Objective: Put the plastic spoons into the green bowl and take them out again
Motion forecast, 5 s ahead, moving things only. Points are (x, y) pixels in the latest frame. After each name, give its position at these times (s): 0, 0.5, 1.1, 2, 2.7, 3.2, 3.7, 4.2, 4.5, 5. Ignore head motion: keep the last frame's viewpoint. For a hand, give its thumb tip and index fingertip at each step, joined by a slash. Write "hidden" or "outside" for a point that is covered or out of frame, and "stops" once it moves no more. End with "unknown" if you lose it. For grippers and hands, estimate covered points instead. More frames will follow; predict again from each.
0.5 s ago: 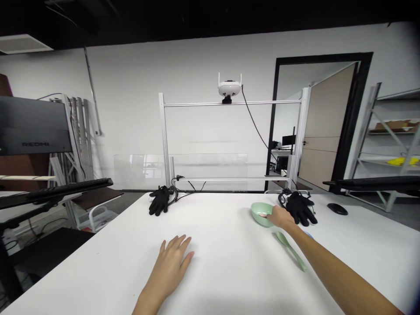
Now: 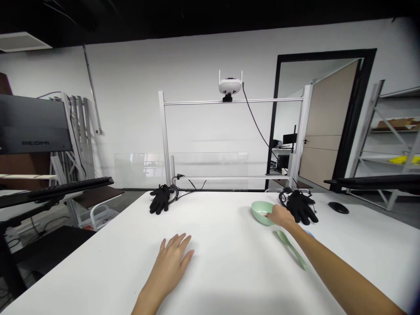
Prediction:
pink plastic spoon: (266, 216) (266, 215) (271, 218) (271, 218) (271, 218) (266, 215) (267, 210) (295, 229) (300, 242) (297, 242)
right hand: (266, 214)/(273, 212) (267, 213)/(274, 213) (286, 228)/(289, 223) (290, 251)/(292, 244) (279, 220)/(282, 220) (266, 214)/(273, 211) (271, 211)/(276, 215) (304, 240)/(310, 249) (308, 250)/(315, 261) (303, 249)/(311, 262)

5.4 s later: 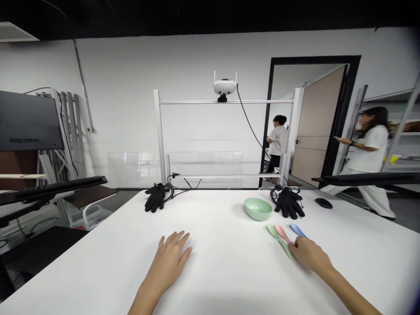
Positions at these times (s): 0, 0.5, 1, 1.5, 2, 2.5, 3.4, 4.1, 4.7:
green plastic spoon: (280, 241) (280, 241) (275, 235) (262, 230) (251, 233) (250, 234) (252, 240) stops
right hand: (292, 244)/(297, 255) (287, 236)/(296, 249) (283, 241)/(279, 233) (268, 236)/(271, 240) (256, 238)/(259, 240) (255, 240)/(258, 242) (267, 231)/(269, 224) (276, 238)/(277, 228) (276, 238)/(276, 230)

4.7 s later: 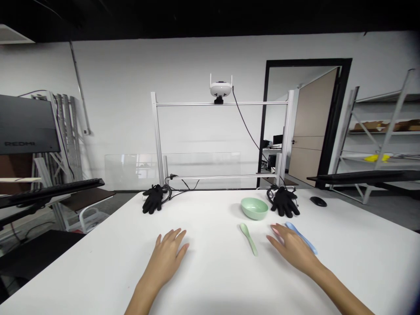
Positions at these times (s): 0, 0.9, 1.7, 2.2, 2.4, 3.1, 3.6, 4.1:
pink plastic spoon: (276, 231) (278, 217) (255, 208) (255, 211) (255, 211) (259, 212) stops
right hand: (271, 236)/(272, 228) (287, 226)/(291, 234) (255, 207)/(264, 210) (255, 210)/(265, 210) (255, 210)/(265, 210) (268, 216)/(272, 214) (272, 243)/(273, 234) (272, 245)/(274, 236)

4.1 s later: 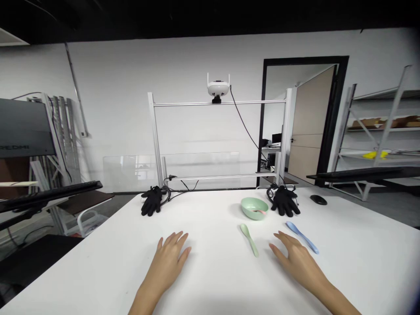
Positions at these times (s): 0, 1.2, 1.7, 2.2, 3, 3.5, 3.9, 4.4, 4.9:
pink plastic spoon: (259, 212) (259, 212) (258, 208) (257, 204) (274, 218) (283, 222) (287, 230) stops
right hand: (273, 245)/(275, 235) (260, 206)/(264, 208) unknown

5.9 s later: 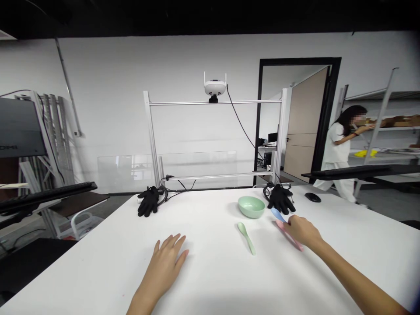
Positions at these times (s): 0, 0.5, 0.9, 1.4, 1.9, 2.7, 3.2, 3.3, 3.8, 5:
blue plastic spoon: (280, 217) (268, 227) (266, 229) (265, 230) (265, 231) (269, 237) stops
right hand: (283, 222)/(291, 233) (274, 232)/(276, 235) (272, 234)/(274, 239) (269, 235)/(273, 243) (270, 235)/(274, 241) (277, 232)/(277, 223) (278, 234)/(277, 224) (278, 234)/(277, 224) (277, 234)/(276, 224) (289, 231)/(297, 241)

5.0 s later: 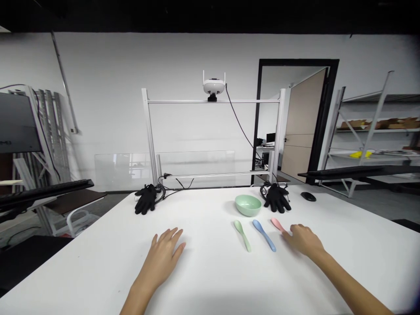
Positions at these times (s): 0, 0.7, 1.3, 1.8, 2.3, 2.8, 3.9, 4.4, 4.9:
pink plastic spoon: (281, 228) (265, 203) (250, 206) (249, 209) (254, 208) (254, 208) (254, 208) (249, 207) (249, 206)
right hand: (284, 229)/(292, 239) (271, 208)/(273, 215) (248, 203)/(257, 207) (250, 207)/(258, 207) (262, 215)/(265, 212) (270, 233)/(270, 225) (263, 221)/(265, 217) (251, 205)/(256, 206) (247, 204)/(256, 204)

